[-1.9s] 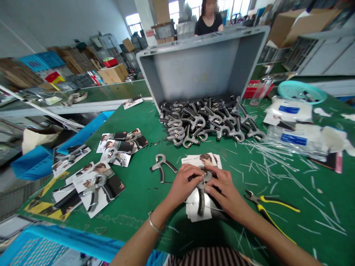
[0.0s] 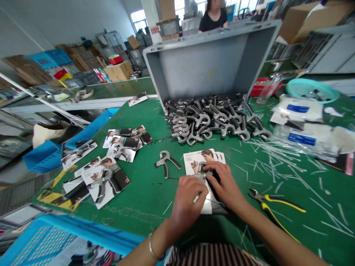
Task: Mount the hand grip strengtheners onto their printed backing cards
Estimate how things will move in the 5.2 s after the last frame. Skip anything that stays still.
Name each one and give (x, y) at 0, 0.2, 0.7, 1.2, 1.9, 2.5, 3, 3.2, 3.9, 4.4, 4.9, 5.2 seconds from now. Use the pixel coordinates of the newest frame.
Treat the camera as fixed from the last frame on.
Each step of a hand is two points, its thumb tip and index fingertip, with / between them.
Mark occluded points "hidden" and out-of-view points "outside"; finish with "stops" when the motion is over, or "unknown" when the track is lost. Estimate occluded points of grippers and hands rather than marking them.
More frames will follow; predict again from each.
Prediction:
grey and black hand grip strengthener: (204, 180) (205, 181) (203, 180) (204, 183) (205, 182) (204, 182) (206, 181) (206, 182) (193, 182) (211, 181) stops
printed backing card: (205, 183) (206, 184) (206, 183) (206, 184) (206, 184) (205, 184) (206, 184) (206, 184) (194, 185) (209, 186) stops
yellow and black cutting pliers: (267, 202) (267, 202) (267, 202) (267, 202) (267, 202) (267, 202) (267, 202) (267, 202) (268, 205) (251, 197) (231, 189) (231, 187)
left hand: (208, 193)/(210, 196) (211, 197)/(214, 199) (195, 204)/(194, 200) (201, 198)/(202, 195) (203, 200)/(203, 199) (201, 199)/(201, 198) (199, 198)/(200, 203) (205, 205)/(200, 190) (176, 188)/(176, 181) (203, 192)/(200, 182) (203, 191)/(199, 181) (202, 189)/(199, 181)
right hand: (209, 175)/(205, 171) (210, 175)/(208, 176) (206, 205)/(208, 206) (208, 197)/(207, 200) (209, 199)/(213, 201) (205, 199)/(207, 199) (209, 198)/(209, 200) (205, 199)/(206, 200) (267, 223)/(267, 193) (253, 206)/(243, 196) (238, 196)/(228, 176) (236, 192)/(228, 184)

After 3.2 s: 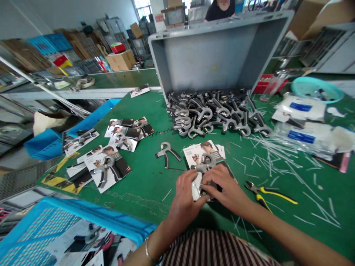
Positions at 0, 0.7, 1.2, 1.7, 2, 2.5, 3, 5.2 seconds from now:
grey and black hand grip strengthener: (206, 169) (194, 170) (211, 169) (210, 169) (210, 169) (184, 146) (188, 150) (83, 149)
printed backing card: (206, 172) (194, 173) (209, 174) (208, 173) (208, 174) (185, 146) (188, 149) (81, 152)
yellow and black cutting pliers: (261, 194) (263, 197) (248, 187) (230, 179) (229, 178) (224, 184) (214, 181) (249, 190)
printed backing card: hidden (218, 175) (218, 175) (218, 175) (218, 175) (218, 175) (218, 175) (209, 170)
left hand: (203, 191)/(200, 178) (177, 174)/(177, 169) (203, 179)/(200, 171) (203, 179)/(199, 170) (202, 177)/(199, 171) (186, 160)/(183, 152) (190, 163)/(185, 155) (198, 171)/(194, 161)
right hand: (205, 186)/(205, 187) (261, 212)/(263, 186) (250, 195)/(240, 185) (236, 185)/(227, 167) (234, 182)/(227, 175) (223, 193)/(220, 178) (214, 187)/(212, 175) (243, 144)/(239, 142)

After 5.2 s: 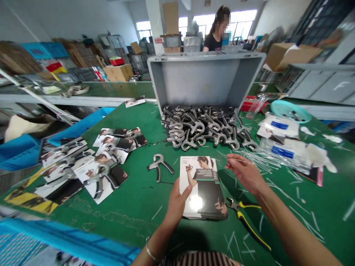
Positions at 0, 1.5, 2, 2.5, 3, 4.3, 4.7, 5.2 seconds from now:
printed backing card: (201, 185) (175, 189) (179, 192) (181, 191) (184, 195) (181, 192) (184, 189) (194, 187)
white zip tie: (223, 155) (178, 182) (179, 187) (184, 185) (183, 188) (183, 188) (185, 187) (189, 197)
left hand: (191, 185)/(186, 174) (176, 190)/(176, 186) (172, 213)/(177, 208) (179, 198)/(184, 195) (182, 200)/(182, 202) (178, 198)/(178, 193) (170, 188)/(171, 179) (185, 184)/(182, 175)
right hand: (232, 159)/(228, 157) (180, 181)/(178, 183) (184, 184)/(180, 187) (191, 183)/(186, 185) (193, 186)/(185, 190) (190, 192)/(185, 190) (188, 187)/(189, 189) (250, 165)/(248, 167)

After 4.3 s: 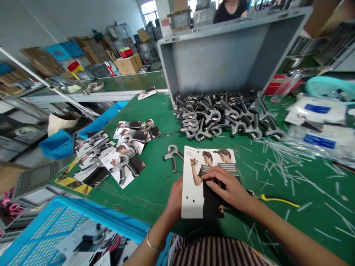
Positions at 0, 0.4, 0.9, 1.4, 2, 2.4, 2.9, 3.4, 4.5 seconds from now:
printed backing card: (202, 183) (199, 181) (207, 179) (208, 175) (207, 195) (217, 196) (217, 194) (214, 187) (213, 190)
white zip tie: (201, 178) (203, 177) (207, 187) hidden hidden hidden hidden hidden hidden
white zip tie: hidden hidden hidden (275, 141) (261, 145) (208, 172) hidden hidden (197, 171)
left hand: (197, 188)/(196, 183) (188, 177)/(188, 169) (204, 174)/(199, 166) (194, 172)/(192, 164) (190, 174)/(191, 168) (196, 172)/(200, 169) (195, 171)/(199, 169) (186, 169)/(189, 167) (189, 196)/(193, 195)
right hand: (209, 182)/(204, 180) (206, 177)/(208, 180) (278, 156)/(275, 158) (287, 142)/(285, 145) (269, 146)/(266, 152) (214, 172)/(215, 174) (207, 170)/(207, 171) (194, 167)/(193, 167) (201, 172)/(199, 172)

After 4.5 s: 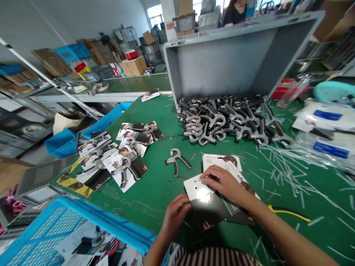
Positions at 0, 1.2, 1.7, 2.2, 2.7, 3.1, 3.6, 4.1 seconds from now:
printed backing card: (216, 199) (214, 195) (212, 179) (228, 187) stops
grey and black hand grip strengthener: hidden hidden hidden (246, 129) (216, 176) (223, 173) (225, 180) (224, 179)
white zip tie: (201, 180) (195, 185) (200, 188) (215, 197) (213, 197) stops
left hand: (191, 205)/(195, 204) (181, 179)/(184, 175) (195, 184)/(190, 175) (210, 205)/(204, 188) (211, 171)/(214, 165) (224, 163)/(221, 154) (218, 168)/(220, 165) (224, 174)/(227, 175)
right hand: (204, 180)/(202, 180) (196, 182)/(197, 184) (250, 156)/(245, 154) (250, 123)/(254, 128) (225, 208)/(215, 194) (244, 178)/(241, 178) (241, 191)/(239, 184) (228, 176)/(228, 179)

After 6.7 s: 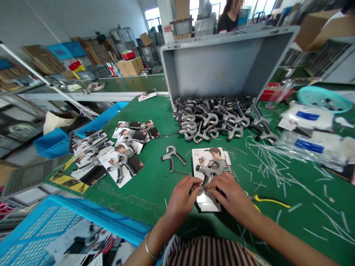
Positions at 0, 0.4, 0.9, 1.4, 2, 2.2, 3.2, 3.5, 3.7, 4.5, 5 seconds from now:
yellow and black cutting pliers: (258, 202) (258, 202) (258, 202) (258, 202) (258, 202) (258, 202) (259, 200) (250, 210) (250, 212) (280, 206) (237, 185)
printed backing card: (214, 177) (213, 177) (212, 177) (212, 177) (213, 177) (212, 176) (210, 176) (203, 172) (207, 172) stops
grey and black hand grip strengthener: (211, 173) (211, 173) (212, 174) (212, 174) (213, 174) (213, 173) (209, 171) (202, 168) (206, 167) (207, 168) (208, 171)
left hand: (200, 188)/(203, 186) (205, 190)/(207, 190) (206, 190)/(206, 191) (208, 191)/(210, 191) (208, 190)/(207, 194) (205, 188)/(205, 194) (201, 179)/(202, 181) (198, 178)/(197, 178) (203, 179)/(202, 176) (201, 178)/(200, 173) (200, 180)/(198, 175)
right hand: (208, 190)/(208, 192) (213, 191)/(217, 194) (214, 190)/(217, 193) (212, 191)/(216, 194) (209, 191)/(213, 192) (214, 191)/(215, 194) (260, 206)/(257, 192) (271, 205)/(273, 187) (237, 222)/(251, 196) (293, 207)/(266, 203) (242, 187)/(230, 170)

